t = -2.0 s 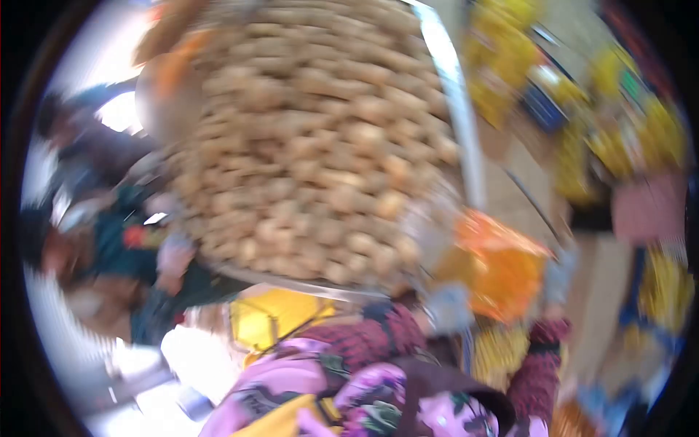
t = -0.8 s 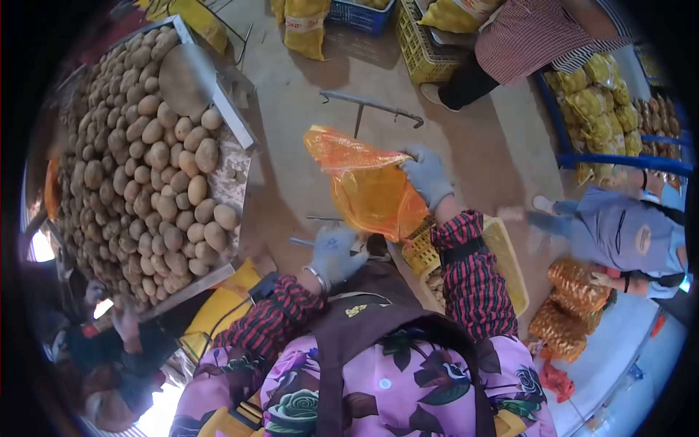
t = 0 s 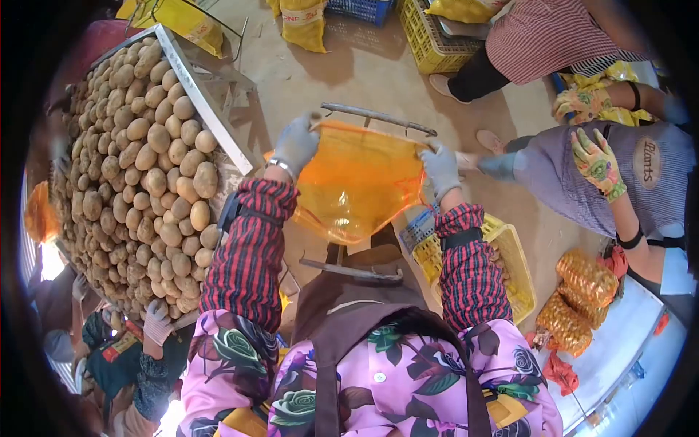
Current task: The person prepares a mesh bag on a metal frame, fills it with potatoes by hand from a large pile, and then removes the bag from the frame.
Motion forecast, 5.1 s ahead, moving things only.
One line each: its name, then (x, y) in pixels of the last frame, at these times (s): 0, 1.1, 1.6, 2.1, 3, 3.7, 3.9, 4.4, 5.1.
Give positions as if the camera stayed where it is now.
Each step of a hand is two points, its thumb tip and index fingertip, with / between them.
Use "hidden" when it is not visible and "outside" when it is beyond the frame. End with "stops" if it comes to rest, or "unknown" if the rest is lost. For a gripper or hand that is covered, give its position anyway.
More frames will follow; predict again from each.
orange mesh bag: (349, 180) (352, 162) (357, 167) (348, 155) (351, 170) (340, 185) (337, 184) (329, 187) (323, 196)
metal bag frame: (363, 191) (363, 191) (363, 191) (363, 191) (363, 191) (338, 201) (335, 196) (332, 203) (322, 211)
left hand: (315, 128)/(318, 120) (306, 136)/(310, 128) (300, 178)/(298, 146) (297, 171)/(294, 147) (291, 205)/(292, 193) (294, 256)/(288, 238) (293, 248)/(289, 237) (280, 258)/(283, 234) (296, 273)/(303, 266)
right hand: (417, 153)/(417, 148) (403, 144)/(401, 142) (396, 138)/(402, 130) (387, 120)/(383, 125) (386, 244)/(390, 229) (371, 269)/(375, 256) (367, 262)/(370, 253) (359, 218)/(359, 200) (346, 116)/(355, 113)

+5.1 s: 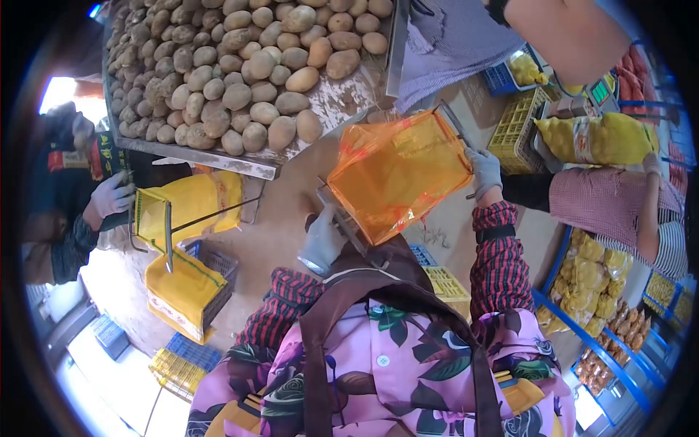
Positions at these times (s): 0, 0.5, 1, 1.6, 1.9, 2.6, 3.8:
orange mesh bag: (399, 175) (373, 176) (366, 165) (377, 166) (379, 138) stops
metal bag frame: (399, 184) (371, 181) (365, 172) (375, 174) (391, 117) stops
handful of potatoes: hidden hidden hidden hidden hidden (184, 108) (149, 115)
left hand: (333, 206)/(342, 206) (305, 209)/(317, 210) (293, 190)/(304, 185) (282, 190)/(296, 182) (222, 198)/(229, 192) (188, 108)/(186, 95) (143, 97)/(165, 78)
right hand: (465, 148)/(466, 151) (442, 149)/(441, 150) (430, 121)/(430, 121) (432, 127)/(436, 126) (238, 136)/(245, 99) (206, 102)/(208, 79) (177, 68)/(195, 46)

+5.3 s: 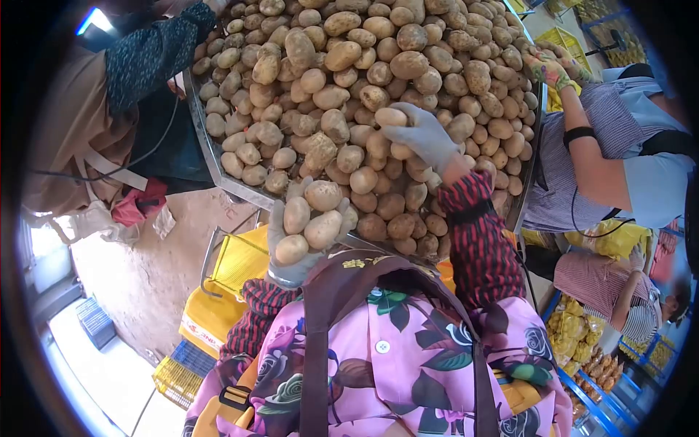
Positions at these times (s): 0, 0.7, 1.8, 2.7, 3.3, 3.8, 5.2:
handful of potatoes: (308, 222) (322, 205) (399, 294) hidden hidden hidden hidden
pair of potatoes: (393, 122) (376, 168) (425, 283) hidden hidden hidden hidden
handful of potatoes: hidden hidden hidden hidden (377, 108) (375, 74) (283, 148)
left hand: (279, 206)/(310, 182) (296, 179)/(329, 171) (406, 285)/(414, 281) (387, 218)/(393, 224) (324, 128)/(343, 126) (324, 94)/(344, 90) (280, 127)/(296, 124)
right hand: (387, 128)/(389, 110) (364, 169)/(365, 148) (422, 288)/(425, 271) (418, 252)/(417, 247) (371, 110)/(378, 99) (371, 76)/(378, 70) (332, 60)/(335, 46)

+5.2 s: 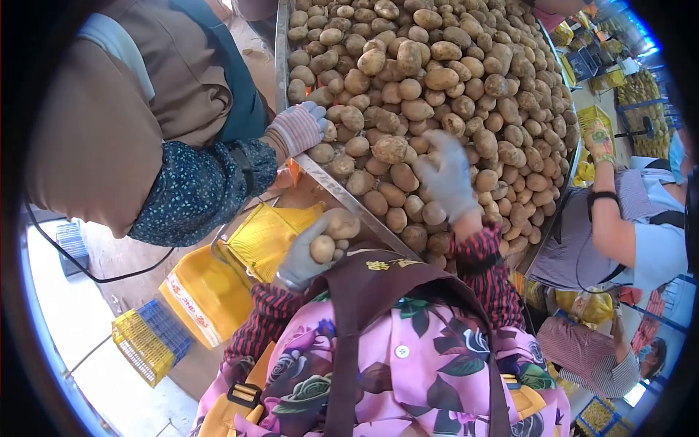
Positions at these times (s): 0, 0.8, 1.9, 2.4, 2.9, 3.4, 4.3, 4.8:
rough brown potato: (342, 224) (146, 208) hidden hidden hidden hidden hidden hidden
handful of potatoes: (322, 249) hidden (323, 209) (339, 192) (349, 163) (371, 127) (384, 152) (393, 151)
left hand: (325, 221)/(344, 218) (143, 221)/(145, 212) (334, 204)/(338, 180) (325, 159)/(363, 158) (328, 140)/(362, 136) (346, 105)/(387, 100) (362, 129)/(389, 128) (371, 125)/(397, 127)
right hand: (419, 158)/(428, 137) (429, 141)/(431, 123) (394, 131)/(394, 109) (400, 98)/(396, 81) (419, 109)/(422, 87) (419, 108)/(423, 86) (475, 60)/(483, 42) (461, 55)/(461, 36)

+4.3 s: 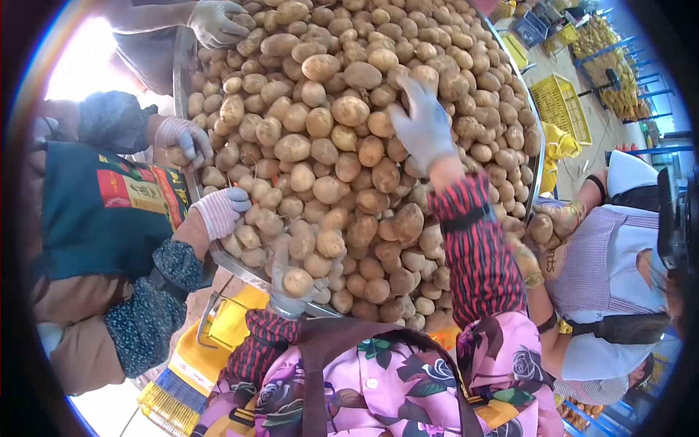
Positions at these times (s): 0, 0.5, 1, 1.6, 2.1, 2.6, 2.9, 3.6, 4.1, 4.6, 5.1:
handful of potatoes: (311, 257) (320, 254) (313, 257) (390, 336) (455, 424) hidden hidden hidden hidden hidden hidden
pair of potatoes: hidden (369, 98) (357, 139) (441, 351) hidden hidden hidden hidden hidden hidden hidden
handful of potatoes: hidden hidden hidden hidden hidden hidden hidden hidden (388, 241) (371, 277) (408, 165)
left hand: (282, 239)/(311, 228) (288, 235)/(320, 222) (283, 241)/(317, 224) (388, 325)/(407, 316) (460, 422)/(462, 420) (425, 349)/(432, 349) (342, 317)/(359, 316) (387, 237)/(401, 223) (388, 232)/(399, 223) (356, 253)/(375, 257) (399, 180)/(401, 162)
right hand: (393, 111)/(400, 82) (376, 107)/(374, 80) (364, 145)/(367, 116) (445, 357)/(438, 337) (431, 415)/(438, 414) (437, 366)/(439, 359) (434, 265)/(443, 249) (443, 248)/(452, 238) (425, 204)/(437, 187) (429, 181)/(431, 168) (453, 143)/(462, 123)

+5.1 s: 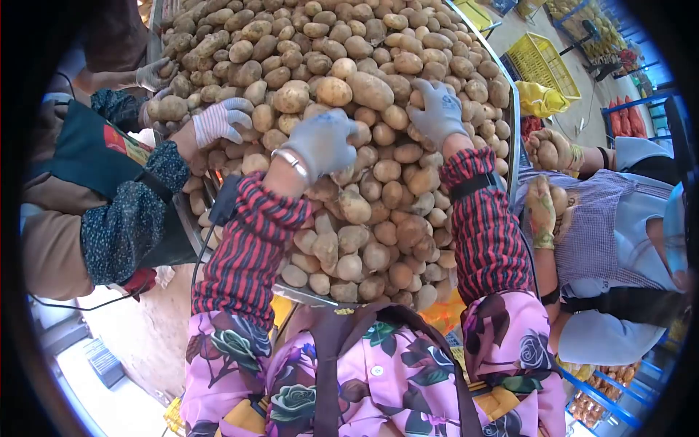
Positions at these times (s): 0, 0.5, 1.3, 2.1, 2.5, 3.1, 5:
handful of potatoes: (356, 134) (333, 216) (306, 217) (301, 232) (288, 238) (271, 242) hidden
round tan potato: hidden hidden hidden (333, 161) (333, 161) (309, 161) hidden
left hand: (345, 152)/(350, 133) (323, 195)/(353, 186) (287, 193)/(327, 178) (272, 211)/(311, 194) (259, 221)/(295, 202) (240, 230)/(272, 213) (388, 253)/(397, 251)
right hand: (412, 106)/(419, 82) (392, 129)/(391, 114) (371, 163)/(374, 142) (355, 184)/(364, 158) (308, 227)/(302, 211) (300, 177)/(298, 146) (431, 264)/(429, 255)

